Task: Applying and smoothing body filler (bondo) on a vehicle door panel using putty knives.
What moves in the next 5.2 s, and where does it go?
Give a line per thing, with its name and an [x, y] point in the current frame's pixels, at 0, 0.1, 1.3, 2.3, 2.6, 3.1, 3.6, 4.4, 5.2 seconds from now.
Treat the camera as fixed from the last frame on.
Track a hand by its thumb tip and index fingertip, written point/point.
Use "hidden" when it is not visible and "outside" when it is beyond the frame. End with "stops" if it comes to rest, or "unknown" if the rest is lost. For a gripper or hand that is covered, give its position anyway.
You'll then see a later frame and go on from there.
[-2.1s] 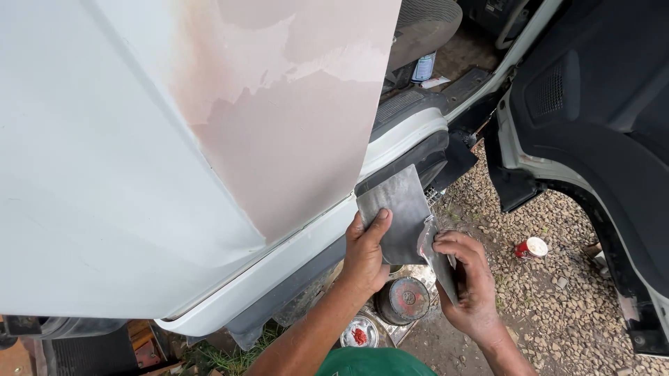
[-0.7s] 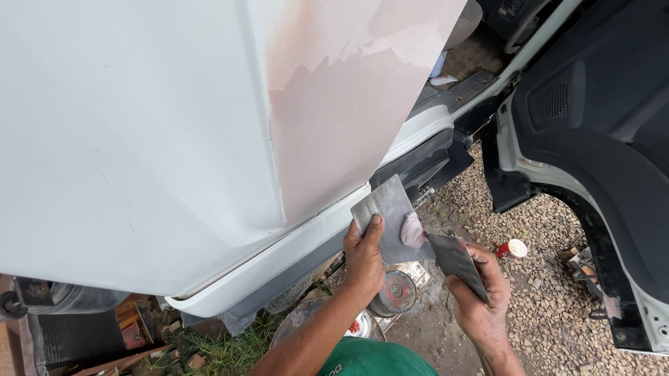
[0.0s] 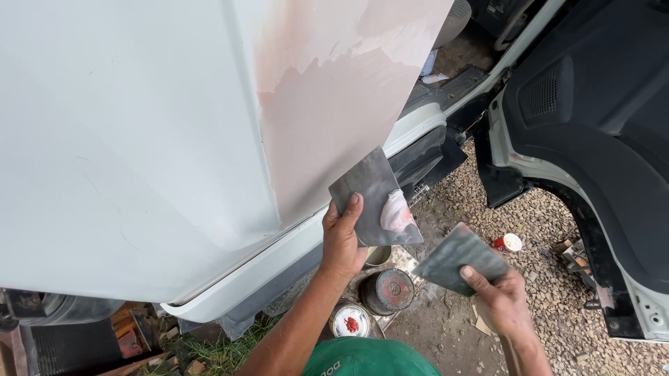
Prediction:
steel putty blade with pink filler blob: [375, 201] [372, 206] [403, 217] [389, 252] [350, 239] [387, 219] [379, 217] [346, 240] [334, 252]
flat steel putty spreader: [460, 261] [468, 270] [462, 308] [425, 307] [447, 251] [446, 242] [447, 236] [402, 252] [390, 266]
left hand: [355, 199]/[359, 184] [353, 202]/[357, 189] [386, 210]/[392, 202] [373, 245]/[377, 240] [331, 237]/[332, 222] [368, 217]/[366, 206] [361, 215]/[359, 205] [335, 237]/[337, 229] [324, 245]/[326, 239]
right hand: [467, 276]/[464, 267] [475, 264]/[481, 278] [453, 292]/[423, 284] [415, 285]/[406, 285] [452, 261]/[458, 243] [443, 262]/[443, 250] [450, 252]/[449, 233] [417, 277]/[390, 254] [398, 287]/[381, 269]

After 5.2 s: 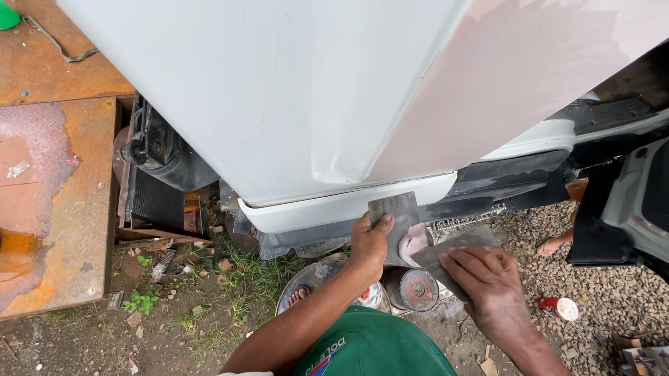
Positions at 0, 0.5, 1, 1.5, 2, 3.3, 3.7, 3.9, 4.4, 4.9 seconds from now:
steel putty blade with pink filler blob: [398, 227] [402, 225] [399, 220] [401, 213] [404, 218] [411, 211] [436, 211] [450, 208] [457, 197] [516, 154]
flat steel putty spreader: [456, 258] [461, 247] [448, 254] [435, 248] [452, 238] [451, 234] [465, 221] [464, 230] [466, 241] [444, 260]
left hand: [391, 216]/[395, 211] [396, 216]/[402, 213] [392, 212]/[396, 209] [396, 205]/[400, 208] [399, 206]/[404, 211] [406, 201]/[409, 209] [428, 201]/[435, 195] [447, 195]/[452, 185] [460, 181]/[457, 180] [503, 140]/[494, 163]
right hand: [456, 280]/[447, 256] [453, 271]/[449, 243] [442, 276]/[438, 253] [437, 271]/[422, 244] [444, 260]/[442, 236] [452, 258]/[444, 230] [464, 242]/[457, 218] [485, 254]/[457, 226] [485, 271]/[452, 239] [442, 274]/[434, 260]

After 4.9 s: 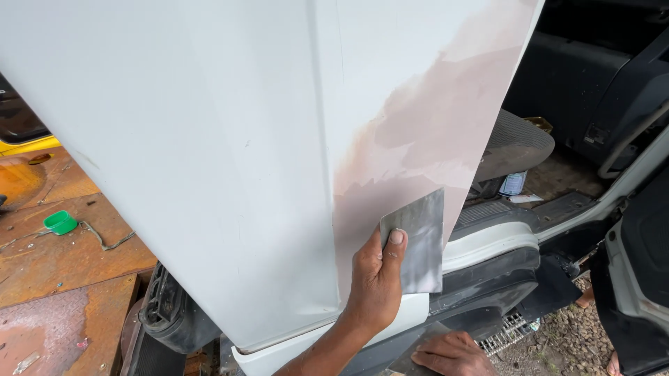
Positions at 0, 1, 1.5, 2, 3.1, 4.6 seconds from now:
steel putty blade with pink filler blob: [416, 242] [410, 286] [339, 234] [306, 217] [392, 288] [359, 233]
flat steel putty spreader: [426, 352] [469, 283] [464, 267] [409, 255] [453, 288] [450, 295]
left hand: [398, 234]/[410, 251] [399, 286]/[401, 257] [315, 241]/[327, 229] [305, 240]/[308, 221] [376, 275]/[381, 266] [346, 212]/[361, 205]
right hand: [428, 368]/[418, 354] [456, 284]/[453, 277] [473, 272]/[457, 251] [408, 265]/[394, 242] [462, 324]/[447, 285] [455, 324]/[428, 295]

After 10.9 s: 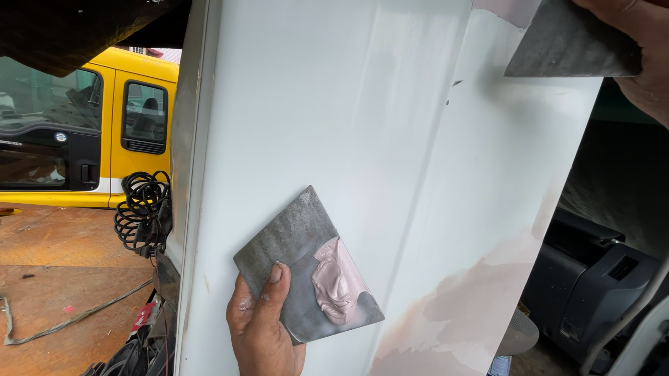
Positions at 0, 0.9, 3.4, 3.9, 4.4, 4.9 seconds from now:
flat steel putty spreader: hidden [547, 44] [534, 11] outside outside outside

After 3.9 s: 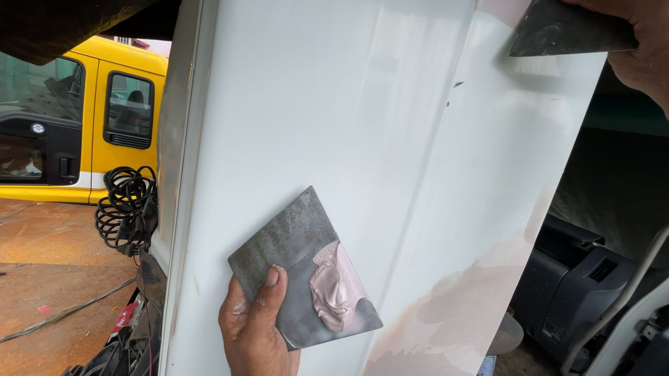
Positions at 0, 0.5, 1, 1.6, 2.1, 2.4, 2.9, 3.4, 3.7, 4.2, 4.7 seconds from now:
steel putty blade with pink filler blob: [305, 273] [309, 274] [308, 270] [309, 257] [317, 241] [317, 239] [394, 238] [380, 242] [377, 247] [319, 233] [300, 236]
flat steel putty spreader: [560, 10] outside [554, 6] [548, 45] [528, 92] [514, 124] [480, 287] [519, 287] [480, 317] [472, 210] [479, 126]
left hand: [273, 270]/[279, 256] [279, 270]/[285, 252] [277, 266]/[287, 248] [278, 256]/[288, 241] [289, 242]/[297, 221] [290, 240]/[296, 221] [366, 231]/[368, 211] [358, 217]/[370, 204] [365, 220]/[378, 211] [314, 217]/[327, 202] [284, 221]/[293, 204]

